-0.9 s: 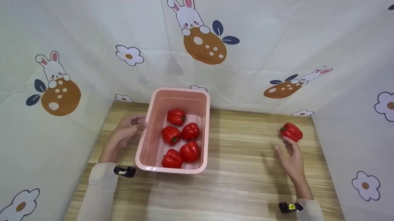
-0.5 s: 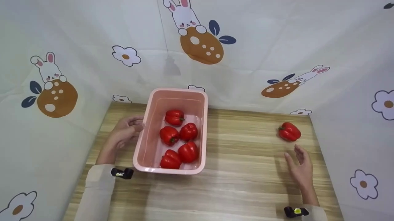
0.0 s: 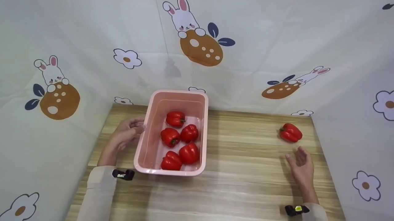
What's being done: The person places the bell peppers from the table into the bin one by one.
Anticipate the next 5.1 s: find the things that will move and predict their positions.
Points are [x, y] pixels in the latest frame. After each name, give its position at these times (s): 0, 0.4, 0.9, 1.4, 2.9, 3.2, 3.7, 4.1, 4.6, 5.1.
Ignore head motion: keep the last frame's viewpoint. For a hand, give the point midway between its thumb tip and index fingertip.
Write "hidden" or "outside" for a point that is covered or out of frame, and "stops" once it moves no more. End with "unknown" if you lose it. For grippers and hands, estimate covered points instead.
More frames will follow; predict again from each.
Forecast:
red bell pepper: [291, 133] [291, 133] [291, 133] [292, 131] [284, 129] [278, 128] [264, 124] [255, 122] [238, 116] [224, 112]
right hand: [291, 153] [293, 146] [293, 137] [292, 132] [282, 127] [274, 125] [260, 123] [249, 120] [233, 116] [219, 112]

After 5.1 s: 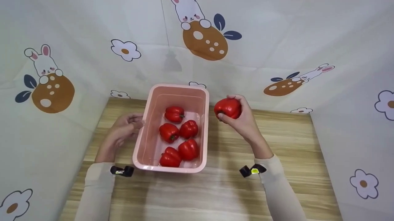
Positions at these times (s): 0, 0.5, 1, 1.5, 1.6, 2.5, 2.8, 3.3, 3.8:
red bell pepper: [227, 109] [216, 106] [205, 105] [197, 108] [195, 109] [182, 130] stops
right hand: [221, 108] [209, 106] [197, 106] [189, 109] [187, 110] [178, 109] [187, 109] [202, 110] [221, 115]

